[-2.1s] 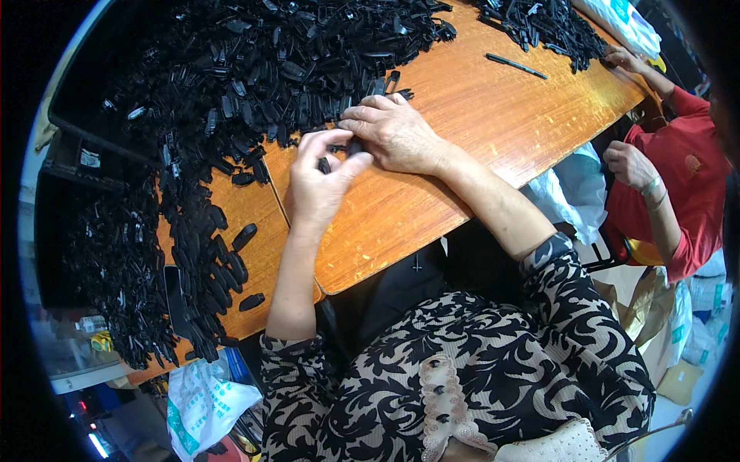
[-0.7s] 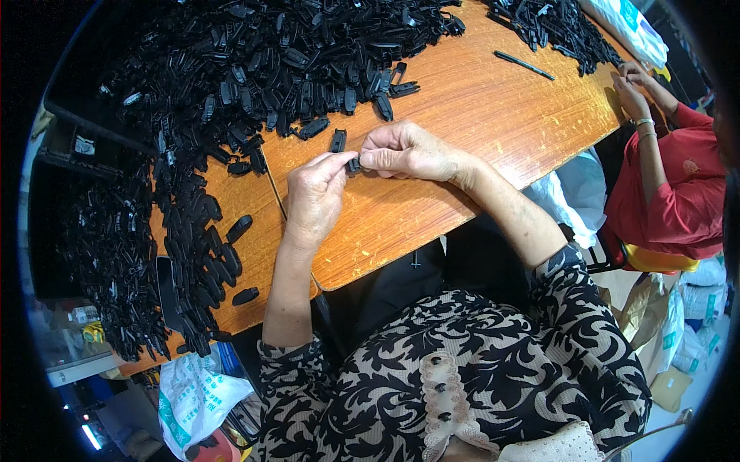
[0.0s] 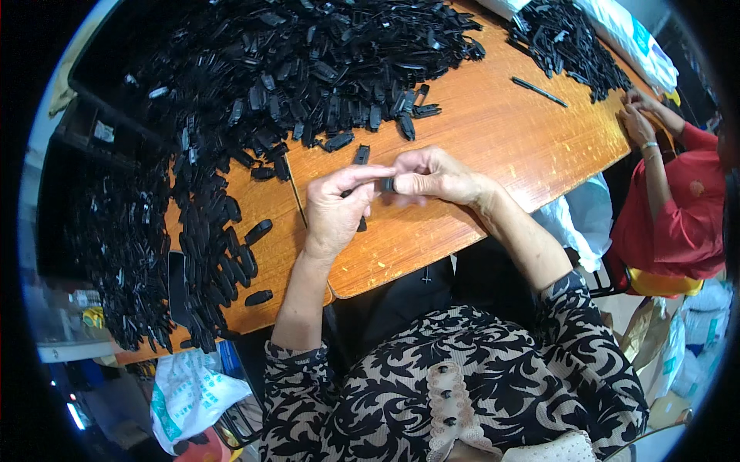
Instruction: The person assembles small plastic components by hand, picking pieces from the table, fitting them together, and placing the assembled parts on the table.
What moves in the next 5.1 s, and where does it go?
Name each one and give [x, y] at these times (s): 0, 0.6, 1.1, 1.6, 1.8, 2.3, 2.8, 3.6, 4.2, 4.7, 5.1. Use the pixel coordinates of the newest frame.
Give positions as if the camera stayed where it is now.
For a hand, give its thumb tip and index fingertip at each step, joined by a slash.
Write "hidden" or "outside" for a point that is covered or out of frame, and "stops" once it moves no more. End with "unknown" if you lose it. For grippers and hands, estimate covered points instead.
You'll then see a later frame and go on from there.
black plastic clip: [388, 184] [283, 209] [233, 210] hidden hidden hidden hidden hidden hidden hidden hidden
black plastic clip: [362, 223] [286, 234] [240, 241] hidden hidden hidden hidden hidden hidden hidden hidden
bunch of assembled black clips: [214, 263] [214, 263] [198, 285] [206, 280] [203, 298] [201, 285] [195, 288] [200, 291] [190, 330] [180, 376] [240, 416]
left hand: [378, 189]/[387, 166] [286, 217]/[277, 207] [246, 252]/[226, 235] [255, 215]/[234, 203] [248, 246]/[229, 233] [237, 214]/[211, 207] [188, 233]/[173, 229] [211, 227]/[193, 220] [228, 242]/[211, 235] [218, 303]/[210, 298] [203, 322]/[180, 324]
right hand: [392, 183]/[395, 189] [394, 168]/[404, 181] [393, 171]/[403, 182] [399, 172]/[407, 182] [396, 174]/[404, 184] [396, 174]/[405, 185] [397, 176]/[408, 186] [396, 174]/[407, 185] [399, 166]/[409, 176] [400, 157]/[408, 169] [401, 154]/[414, 167]

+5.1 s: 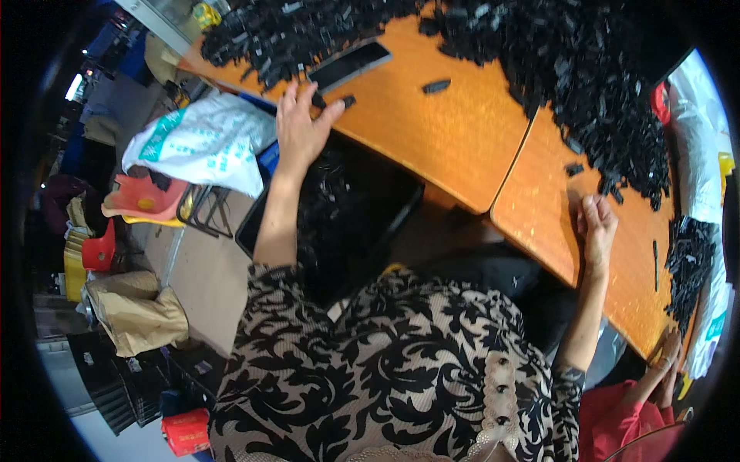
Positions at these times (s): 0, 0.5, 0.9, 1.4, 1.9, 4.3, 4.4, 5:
black plastic clip: hidden hidden hidden hidden hidden [551, 160] [552, 159] [553, 190]
left hand: [337, 107]/[313, 85] [315, 126]/[314, 120] [402, 92]/[406, 65] [417, 103]/[421, 99] [344, 126]/[346, 120] [548, 162]/[556, 157] [549, 162]/[556, 157] [546, 202]/[560, 197]
right hand: [587, 196]/[584, 210] [593, 197]/[586, 202] [591, 196]/[587, 202] [590, 201]/[585, 211] [594, 204]/[590, 217] [575, 242]/[589, 242] [574, 243]/[587, 244] [566, 249]/[576, 228]

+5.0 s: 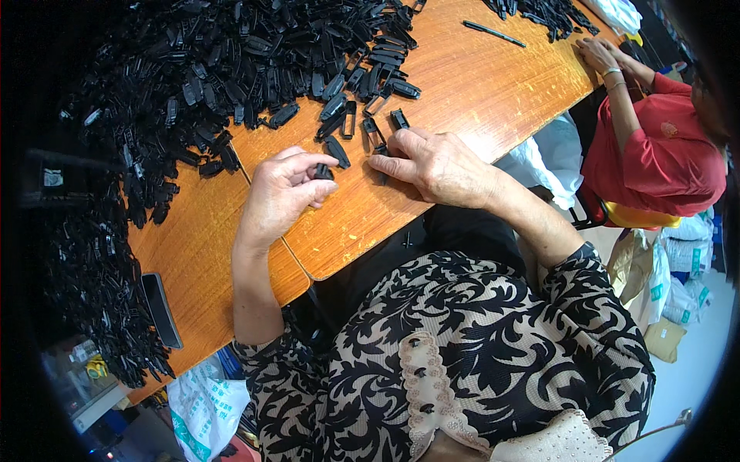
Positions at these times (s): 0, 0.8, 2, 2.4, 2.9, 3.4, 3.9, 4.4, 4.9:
black plastic clip: [323, 174] [356, 181] [309, 143] [292, 169] [304, 173] hidden hidden hidden [310, 165]
black plastic clip: [336, 151] [336, 151] [336, 151] [336, 151] [335, 150] [346, 170] [343, 181] [337, 177] [324, 181]
left hand: [332, 191]/[334, 166] [356, 193]/[360, 172] [275, 119]/[296, 107] [326, 148]/[324, 128] [325, 158]/[335, 132] [335, 172]/[348, 160] [331, 170]/[347, 161] [327, 173]/[346, 160] [322, 176]/[327, 155]
right hand: [401, 179]/[380, 160] [364, 177]/[379, 196] [385, 256]/[374, 241] [407, 257]/[399, 244] [427, 269]/[422, 256] [357, 168]/[358, 177] [346, 183]/[360, 191] [342, 178]/[351, 177] [350, 177]/[359, 182]

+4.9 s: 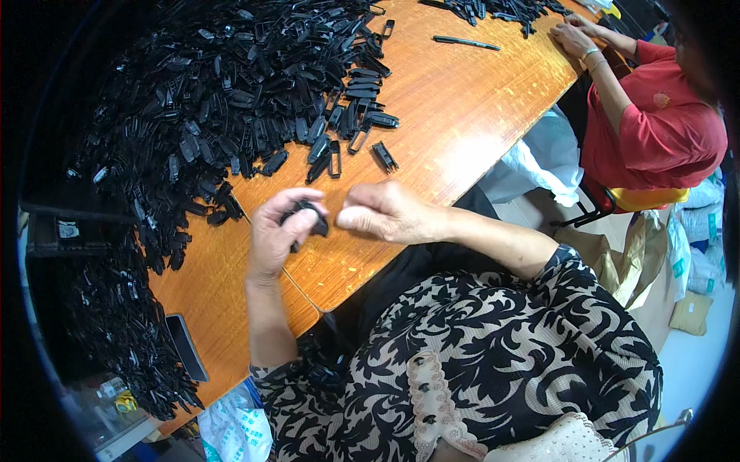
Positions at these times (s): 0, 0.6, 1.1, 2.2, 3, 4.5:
black plastic clip base: [385, 157] [327, 204] [334, 221] stops
black plastic clip: [296, 215] [262, 245] [240, 267] stops
black plastic clip: [317, 223] hidden hidden [240, 305] stops
black plastic clip: [274, 163] [276, 158] [290, 188] [307, 188] [318, 197] [295, 246]
black plastic loop frame: hidden hidden [295, 165] [295, 165] [295, 165] [303, 178]
left hand: [317, 216]/[319, 195] [271, 164]/[266, 149] [297, 195]/[284, 172] [316, 199]/[312, 179] [320, 204]/[319, 184] [290, 192]/[278, 182]
right hand: [342, 215]/[352, 217] [352, 201]/[352, 193] [342, 184]/[340, 171] [320, 181]/[323, 188] [322, 193]/[340, 200] [309, 177]/[311, 174]

